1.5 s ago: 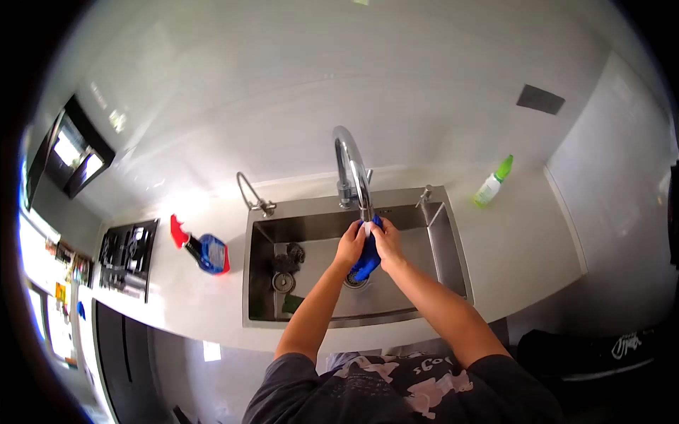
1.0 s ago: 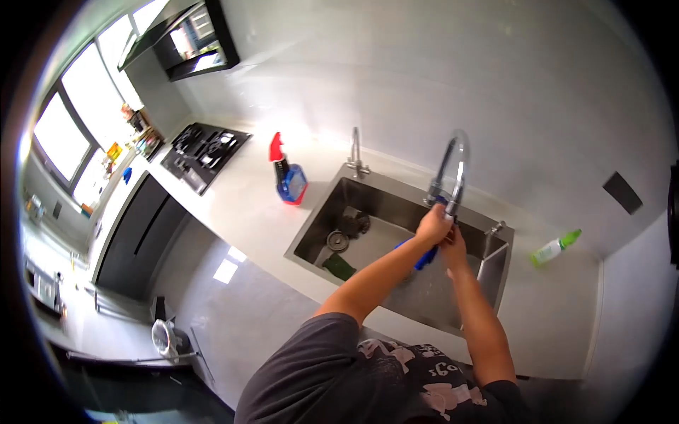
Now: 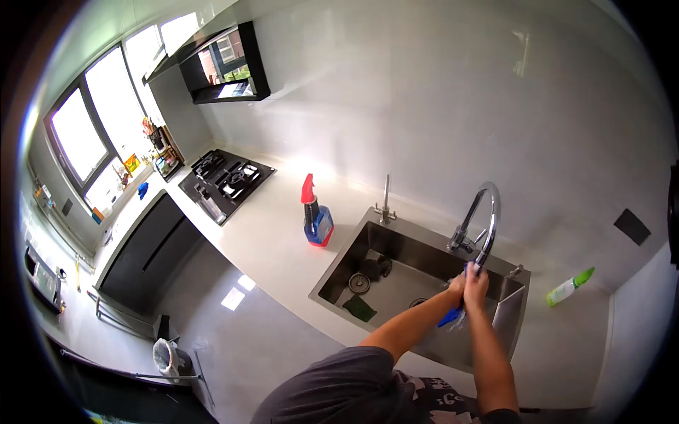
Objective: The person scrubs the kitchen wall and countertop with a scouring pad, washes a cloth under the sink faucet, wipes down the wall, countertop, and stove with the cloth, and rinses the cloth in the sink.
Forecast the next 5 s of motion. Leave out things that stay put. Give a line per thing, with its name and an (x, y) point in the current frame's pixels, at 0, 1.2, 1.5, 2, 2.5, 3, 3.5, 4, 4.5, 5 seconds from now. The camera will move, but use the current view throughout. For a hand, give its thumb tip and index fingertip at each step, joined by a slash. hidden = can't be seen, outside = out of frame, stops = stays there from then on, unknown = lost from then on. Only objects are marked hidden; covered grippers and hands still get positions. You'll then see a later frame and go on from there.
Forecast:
blue cloth: (453, 313) (450, 279) (448, 282) (454, 283) (446, 295) (459, 294) (453, 286) (454, 287) (455, 294) (457, 295)
left hand: (468, 264)/(474, 271) (451, 271)/(462, 276) (447, 278)/(455, 281) (451, 270)/(459, 286) (457, 282)/(460, 281) (458, 275)/(468, 291) (456, 276)/(461, 283) (454, 279)/(447, 288) (450, 295)/(447, 282) (458, 283)/(456, 281)
right hand: (471, 263)/(470, 267) (453, 276)/(458, 280) (454, 279)/(456, 288) (458, 286)/(461, 283) (458, 302)/(462, 293) (459, 294)/(466, 290) (452, 282)/(458, 282) (453, 284)/(456, 281) (463, 281)/(461, 280) (473, 301)/(483, 294)

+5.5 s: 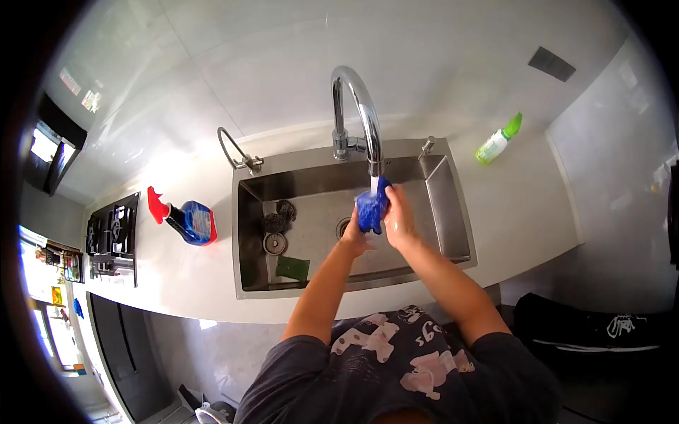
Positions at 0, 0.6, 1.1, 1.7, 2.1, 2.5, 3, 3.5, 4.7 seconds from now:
blue cloth: (371, 208) (362, 202) (365, 214) (377, 206) (371, 213) (363, 214) (382, 219) (406, 218) (421, 225)
left hand: (356, 202)/(373, 205) (362, 195)/(377, 194) (354, 216)/(353, 209) (377, 223)/(367, 199) (364, 225)/(360, 198) (355, 226)/(359, 197) (365, 220)/(378, 199) (395, 218)/(421, 198) (401, 231)/(433, 225)
right hand: (382, 191)/(381, 193) (357, 208)/(367, 203) (369, 202)/(376, 203) (387, 194)/(387, 190) (375, 151)/(382, 136) (357, 138)/(359, 133) (402, 200)/(370, 214) (390, 234)/(388, 227) (414, 242)/(415, 235)

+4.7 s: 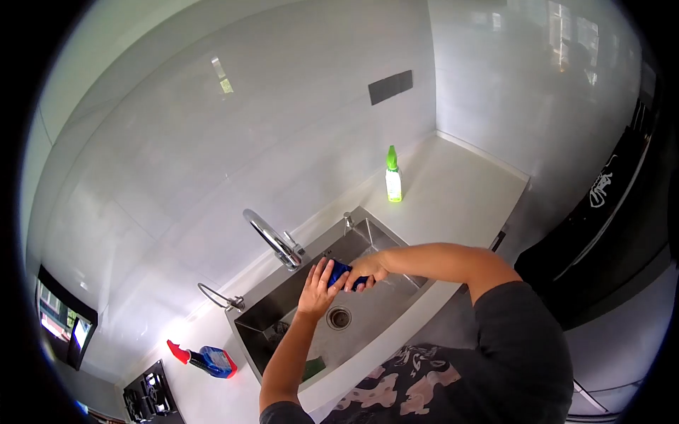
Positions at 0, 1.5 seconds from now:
blue cloth: (343, 275) (350, 287)
left hand: (335, 287)/(346, 269) (352, 299)/(344, 273)

